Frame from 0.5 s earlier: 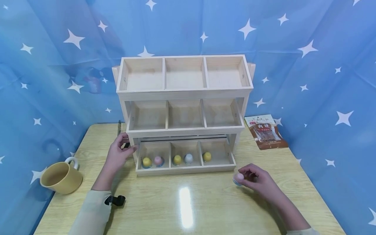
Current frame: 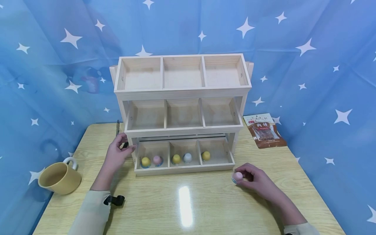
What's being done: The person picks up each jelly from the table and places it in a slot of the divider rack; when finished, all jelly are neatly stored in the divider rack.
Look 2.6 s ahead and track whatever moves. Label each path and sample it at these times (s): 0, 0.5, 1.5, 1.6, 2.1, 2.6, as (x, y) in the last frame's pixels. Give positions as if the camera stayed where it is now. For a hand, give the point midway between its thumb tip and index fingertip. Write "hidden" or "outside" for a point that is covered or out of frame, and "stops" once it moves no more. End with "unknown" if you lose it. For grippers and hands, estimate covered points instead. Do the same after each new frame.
pink jelly cup: (237, 178) (238, 177) (225, 156) (223, 155) (217, 153) (215, 154)
right hand: (240, 177) (240, 177) (230, 157) (228, 156) (222, 153) (220, 154)

